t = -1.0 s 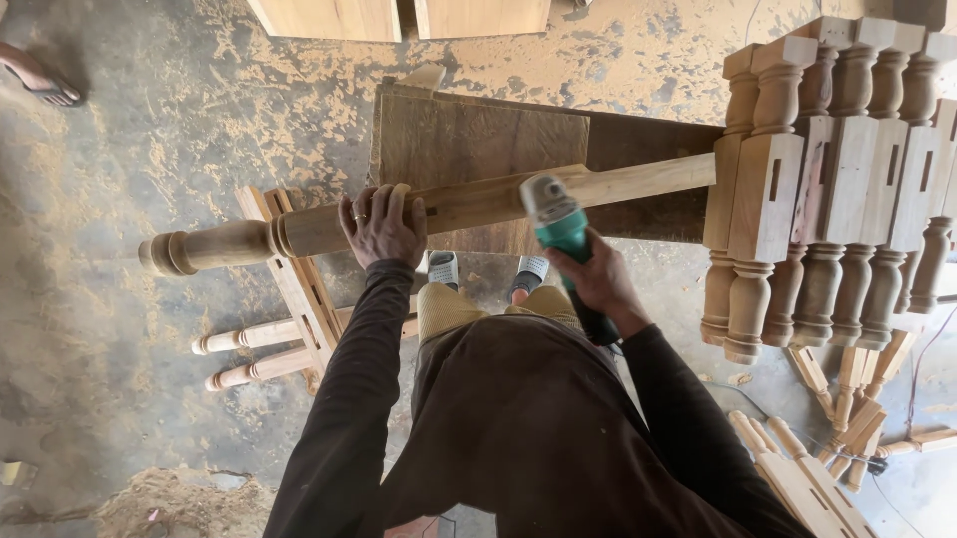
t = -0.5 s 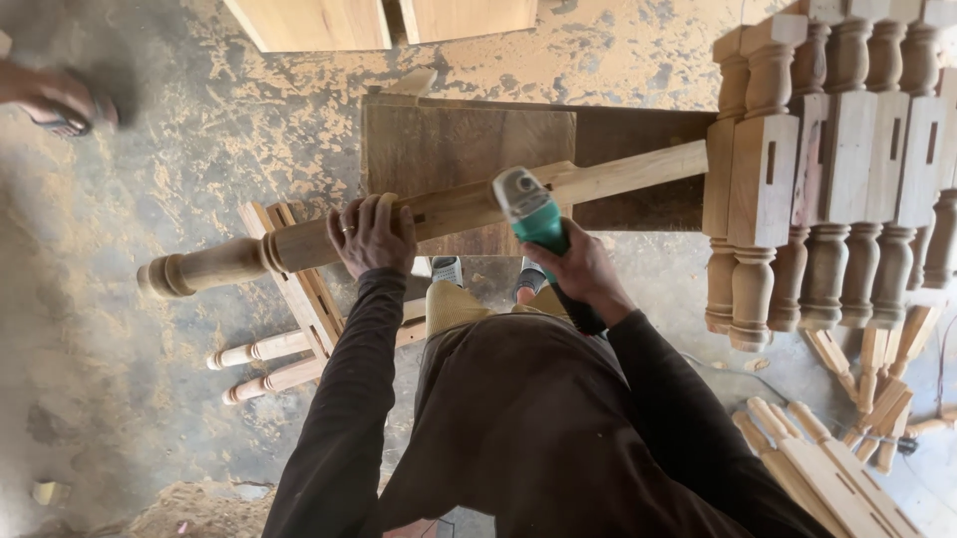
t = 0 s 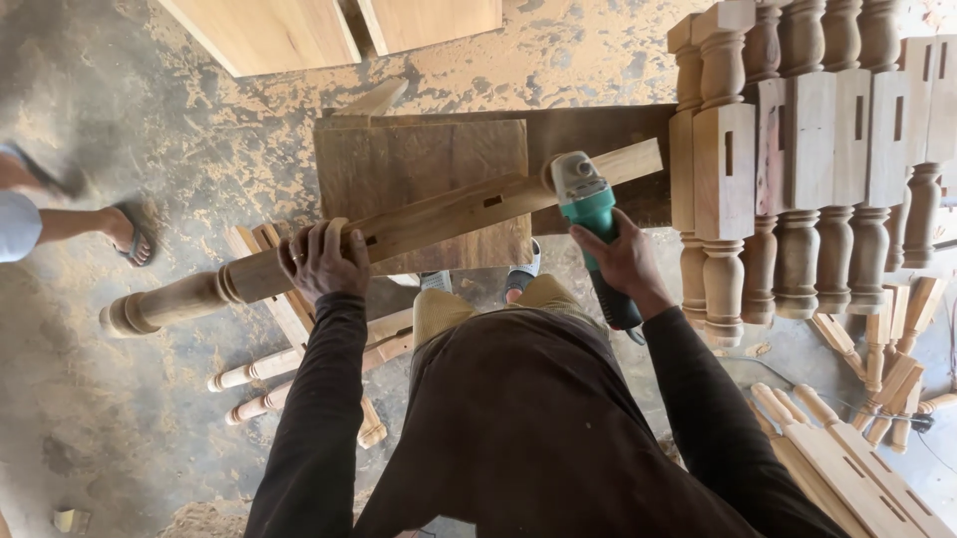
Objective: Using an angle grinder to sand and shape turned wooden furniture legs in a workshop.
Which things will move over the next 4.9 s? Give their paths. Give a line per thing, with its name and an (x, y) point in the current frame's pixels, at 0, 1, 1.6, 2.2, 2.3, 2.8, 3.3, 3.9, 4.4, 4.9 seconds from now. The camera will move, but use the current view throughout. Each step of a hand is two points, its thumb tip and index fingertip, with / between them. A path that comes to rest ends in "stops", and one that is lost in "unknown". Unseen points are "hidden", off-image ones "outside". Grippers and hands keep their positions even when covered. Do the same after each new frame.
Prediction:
long turned wooden leg with mortise slots: (392, 232) (403, 226) (393, 234) (437, 207) (443, 200) (414, 224) (402, 236) (400, 238) (398, 232) (393, 234)
green and black angle grinder: (595, 232) (670, 232) (583, 255) (490, 288) (470, 299) (368, 343) (399, 335) (396, 338) (398, 331) (373, 326)
left hand: (355, 227)/(343, 223) (364, 222)/(351, 219) (291, 290)/(228, 262) (279, 320)/(251, 285) (291, 322)/(265, 285) (289, 329)/(262, 291) (296, 330)/(266, 291) (292, 328)/(265, 293) (286, 321)/(266, 290) (288, 320)/(266, 289)
right hand: (574, 232)/(590, 223) (649, 223)/(658, 225) (564, 257)/(579, 245) (469, 300)/(493, 276) (447, 310)/(471, 285) (348, 364)/(372, 330) (377, 351)/(404, 321) (377, 353)/(404, 325) (376, 346)/(404, 318) (350, 343)/(380, 311)

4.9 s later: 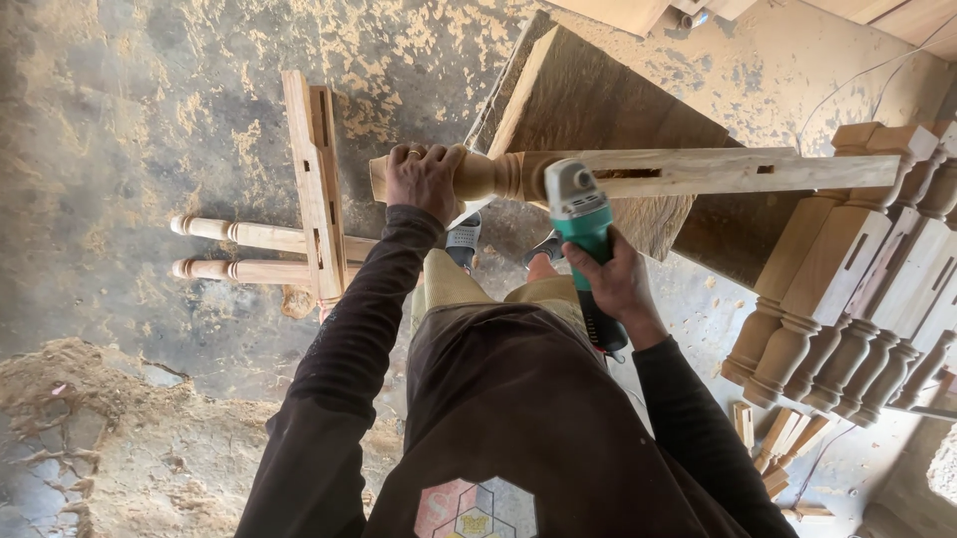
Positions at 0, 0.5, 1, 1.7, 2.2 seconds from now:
green and black angle grinder: (586, 244) (577, 232) (593, 229) (649, 228) (594, 231)
right hand: (568, 248)/(583, 235) (559, 235)/(573, 222) (573, 230)/(585, 220) (629, 222)/(634, 220) (578, 236)/(589, 218)

